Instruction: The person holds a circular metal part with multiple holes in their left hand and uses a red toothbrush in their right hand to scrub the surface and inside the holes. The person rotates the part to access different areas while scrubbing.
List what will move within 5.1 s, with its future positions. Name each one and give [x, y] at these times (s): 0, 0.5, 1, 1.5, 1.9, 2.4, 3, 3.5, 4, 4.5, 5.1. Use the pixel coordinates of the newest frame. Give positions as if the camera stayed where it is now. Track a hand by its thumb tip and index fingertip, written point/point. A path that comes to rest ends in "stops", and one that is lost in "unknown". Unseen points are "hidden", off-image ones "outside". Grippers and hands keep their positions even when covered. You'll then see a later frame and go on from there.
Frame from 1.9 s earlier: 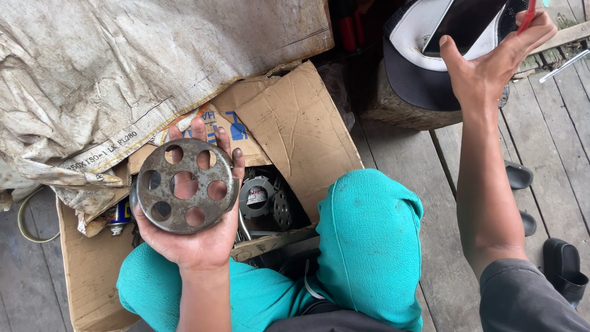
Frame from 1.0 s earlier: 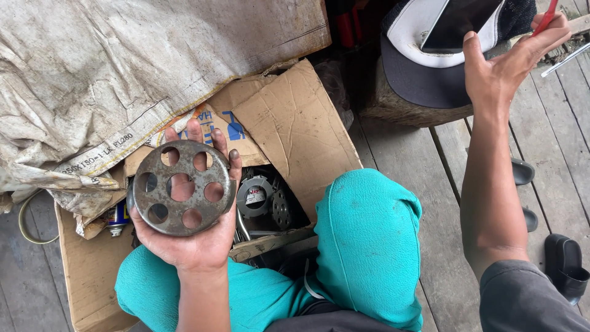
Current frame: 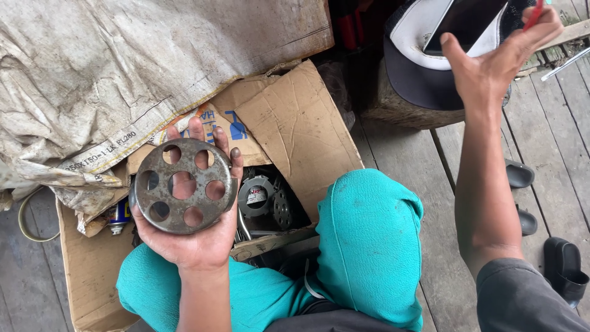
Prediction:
red toothbrush: [537, 12] [557, 16] [533, 15] [543, 19] [542, 18] [534, 15] [536, 22] [557, 21] [554, 22] [542, 17] [533, 17]
right hand: [447, 35]/[527, 10] [470, 36]/[561, 11] [445, 37]/[522, 15] [461, 45]/[527, 28] [454, 42]/[527, 28] [449, 35]/[520, 20] [451, 47]/[522, 30] [475, 43]/[553, 18] [475, 41]/[559, 19] [453, 31]/[530, 16] [451, 35]/[521, 17]

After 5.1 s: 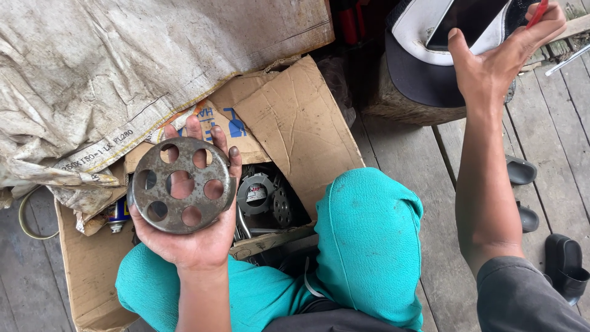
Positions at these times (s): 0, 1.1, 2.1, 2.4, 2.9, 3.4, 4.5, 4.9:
red toothbrush: [539, 11] [558, 17] [544, 18] [557, 16] [561, 17] [558, 19] [556, 18] [563, 19]
right hand: [454, 30]/[527, 10] [471, 39]/[549, 17] [455, 42]/[538, 18] [468, 36]/[552, 13] [479, 39]/[558, 15] [476, 39]/[560, 14] [470, 37]/[576, 17] [480, 35]/[566, 10]

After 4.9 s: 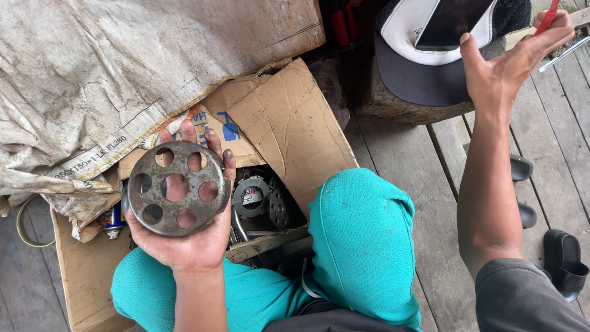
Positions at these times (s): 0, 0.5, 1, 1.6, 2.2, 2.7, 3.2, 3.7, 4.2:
red toothbrush: [549, 16] [545, 16] [545, 19] [543, 20] [537, 19] [536, 18] [537, 12] [539, 7] [561, 6]
right hand: [469, 34]/[552, 7] [465, 36]/[545, 9] [467, 37]/[539, 12] [465, 40]/[534, 20] [458, 41]/[528, 21] [452, 39]/[535, 11] [450, 30]/[529, 8] [446, 31]/[528, 8] [477, 18]/[551, 4]

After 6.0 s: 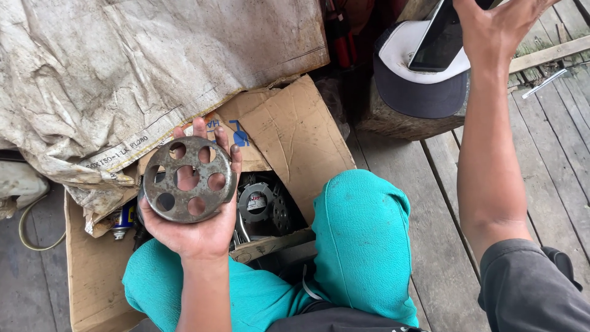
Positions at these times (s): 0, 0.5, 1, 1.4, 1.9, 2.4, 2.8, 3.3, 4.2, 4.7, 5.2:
round metal part with holes: [188, 179] [185, 180] [185, 180] [184, 181] [177, 183] [190, 186] [182, 191] [185, 192] [245, 187] [266, 181] [263, 185]
red toothbrush: hidden [508, 20] [511, 20] [522, 18] [521, 5] [291, 182] [288, 140] [280, 189] [343, 148] [347, 162] [351, 175]
left hand: [145, 191]/[177, 133] [139, 195]/[174, 134] [141, 197]/[174, 133] [140, 196]/[173, 133] [134, 199]/[169, 135] [144, 202]/[181, 140] [132, 207]/[163, 143] [140, 201]/[165, 149] [203, 183]/[227, 143] [225, 172]/[253, 142] [222, 179]/[252, 149]

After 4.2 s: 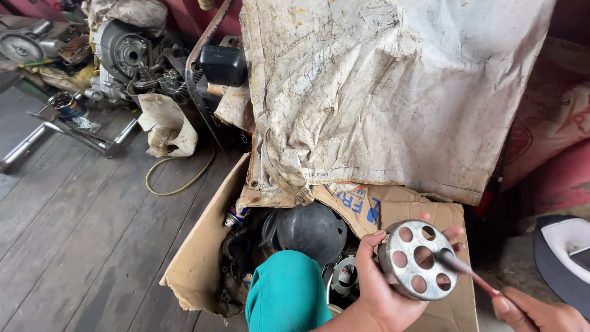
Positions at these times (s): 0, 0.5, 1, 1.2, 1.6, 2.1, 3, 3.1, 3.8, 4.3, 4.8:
red toothbrush: [478, 280] [473, 295] [469, 310] [459, 310] [456, 311] [459, 306] [462, 297] [446, 320] [471, 295] [462, 302] [452, 322]
left hand: [383, 233]/[425, 218] [396, 236]/[437, 229] [388, 239]/[432, 233] [384, 236]/[430, 229] stops

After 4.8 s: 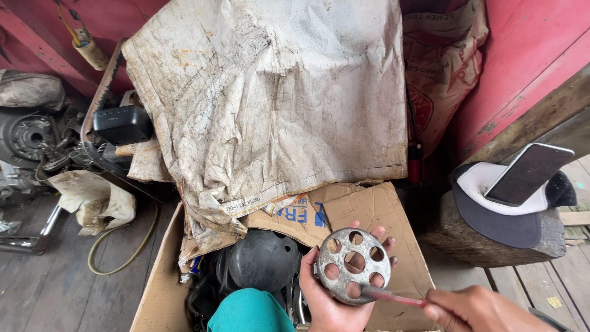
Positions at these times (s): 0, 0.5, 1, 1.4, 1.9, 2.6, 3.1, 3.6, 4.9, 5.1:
red toothbrush: [410, 301] [404, 300] [406, 307] [408, 316] [412, 282] [407, 308] [411, 282] [407, 275] [416, 271] [396, 314]
right hand: [424, 310]/[448, 320] [420, 306]/[444, 319] [423, 317]/[447, 328] [425, 323]/outside [430, 299]/[448, 310] [424, 316]/[448, 327] [429, 298]/[454, 312] [416, 314]/[437, 326] [419, 311]/[438, 324] [417, 319]/[436, 330]

